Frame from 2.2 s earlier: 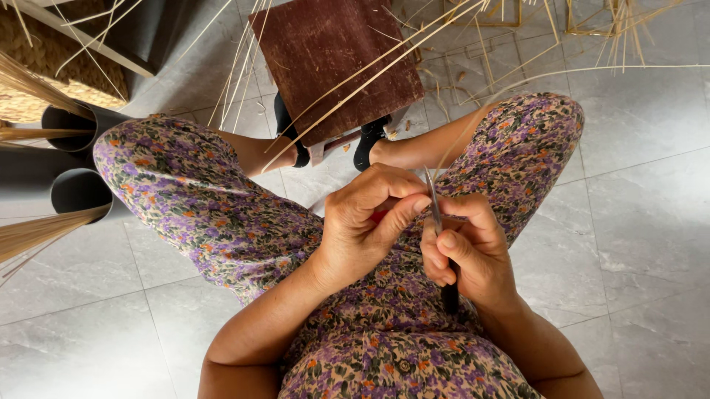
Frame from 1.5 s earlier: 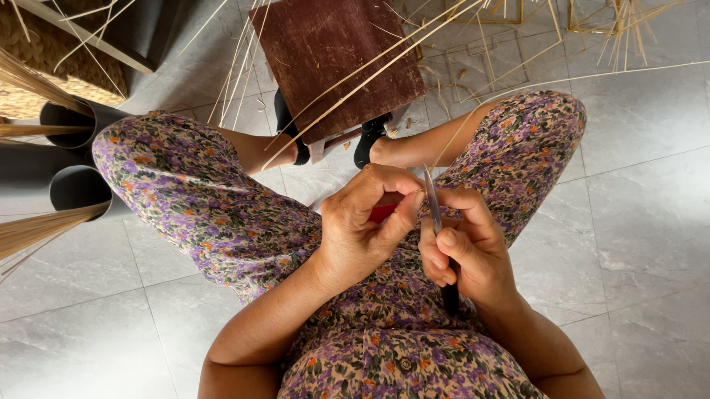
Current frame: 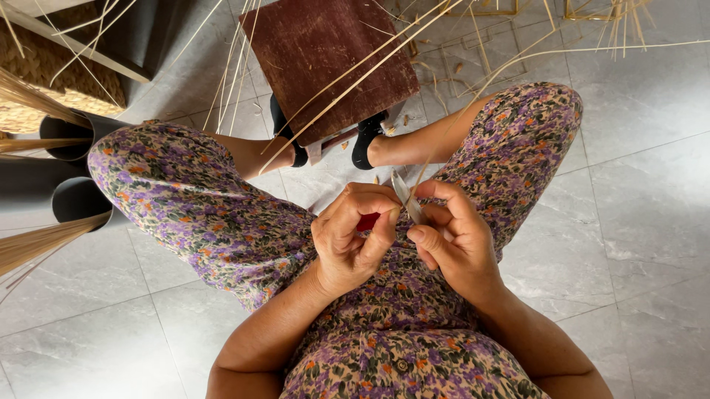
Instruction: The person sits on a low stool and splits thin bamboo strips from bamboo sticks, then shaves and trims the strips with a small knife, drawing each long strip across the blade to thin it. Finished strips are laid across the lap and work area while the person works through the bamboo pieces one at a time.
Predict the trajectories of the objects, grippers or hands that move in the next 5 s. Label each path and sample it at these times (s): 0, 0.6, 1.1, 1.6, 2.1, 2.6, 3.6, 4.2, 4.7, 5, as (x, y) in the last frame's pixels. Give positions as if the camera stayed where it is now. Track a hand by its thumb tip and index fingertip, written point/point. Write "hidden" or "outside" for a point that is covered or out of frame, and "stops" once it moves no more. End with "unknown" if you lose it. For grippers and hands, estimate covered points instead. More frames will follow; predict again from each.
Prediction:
small black-handled knife: (419, 219) (422, 209) (419, 229) (451, 207) (430, 201) (447, 195) (431, 191) (491, 181) (428, 191) (477, 186)
long thin bamboo strip: (497, 73) (505, 79) (487, 71) (514, 90) (518, 88) (508, 121) (511, 113) (507, 140) (489, 127) (480, 151)
left hand: (391, 207)/(389, 204) (394, 203)/(391, 191) (393, 210)/(380, 216) (392, 231)/(382, 244) (398, 210)/(397, 178) (352, 222)/(356, 218) (391, 217)/(404, 192) (327, 253)/(339, 238) (400, 215)/(408, 190) (380, 220)/(390, 205)
right hand: (413, 228)/(417, 193) (415, 216)/(422, 172) (408, 222)/(400, 181) (438, 180)/(436, 165) (415, 188)/(417, 174) (434, 178)/(436, 167) (420, 190)/(424, 177) (479, 163)/(481, 151) (420, 190)/(421, 174) (463, 168)/(462, 161)

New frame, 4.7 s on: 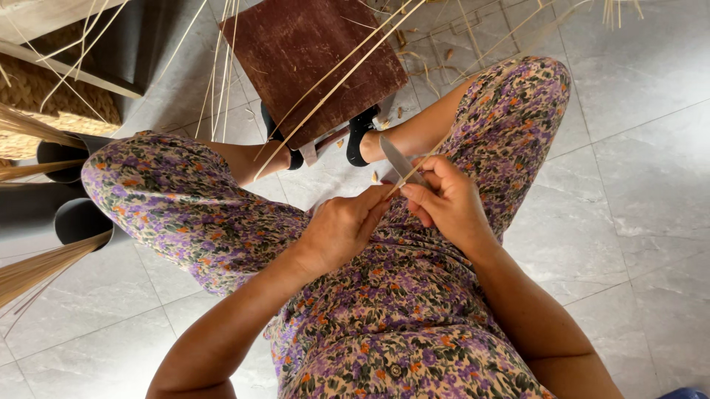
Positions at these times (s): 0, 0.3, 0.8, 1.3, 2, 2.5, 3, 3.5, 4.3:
small black-handled knife: (417, 186) (468, 176) (483, 173) (417, 184) (476, 170) (511, 159) (511, 159) (588, 154) (468, 180)
long thin bamboo strip: (472, 116) (466, 141) (468, 143) (434, 153) (453, 151) (458, 155) (467, 153) (500, 151) (453, 149)
left hand: (389, 213)/(394, 187) (370, 220)/(378, 203) (330, 256)/(334, 226) (380, 205)/(389, 189) (372, 229)/(374, 196) (382, 208)/(393, 195) (379, 222)/(384, 196) (358, 216)/(370, 209) (392, 201)/(402, 194)
right hand: (408, 186)/(409, 169) (452, 159)/(451, 153) (469, 149)/(469, 145) (420, 179)/(417, 168) (462, 148)/(460, 144) (499, 131)/(495, 126) (498, 136)/(497, 129) (588, 121)/(586, 114) (446, 162)/(433, 160)

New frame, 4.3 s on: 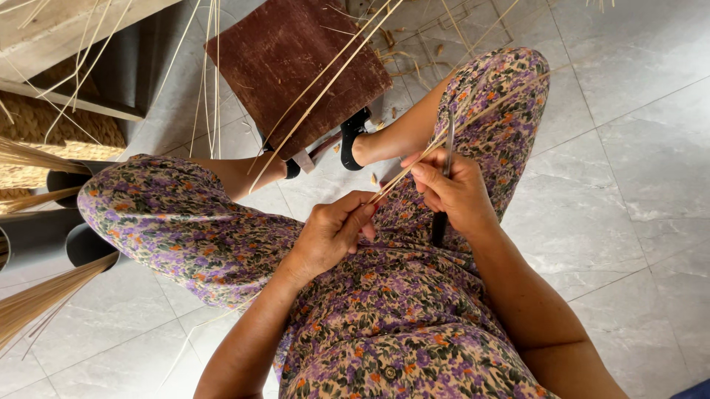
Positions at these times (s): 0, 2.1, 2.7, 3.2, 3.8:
small black-handled knife: (445, 183) (609, 126) (645, 46) (551, 27) (468, 10)
long thin bamboo strip: (427, 153) (521, 35) (557, 43) outside outside
thin split bamboo sliver: (399, 181) (356, 230) stops
left hand: (370, 210)/(381, 201) (303, 179)/(316, 179) (313, 192)/(327, 197) (312, 130)/(323, 135) (351, 105)/(360, 103)
right hand: (422, 167)/(410, 165) (672, 46)/(629, 67) outside unknown

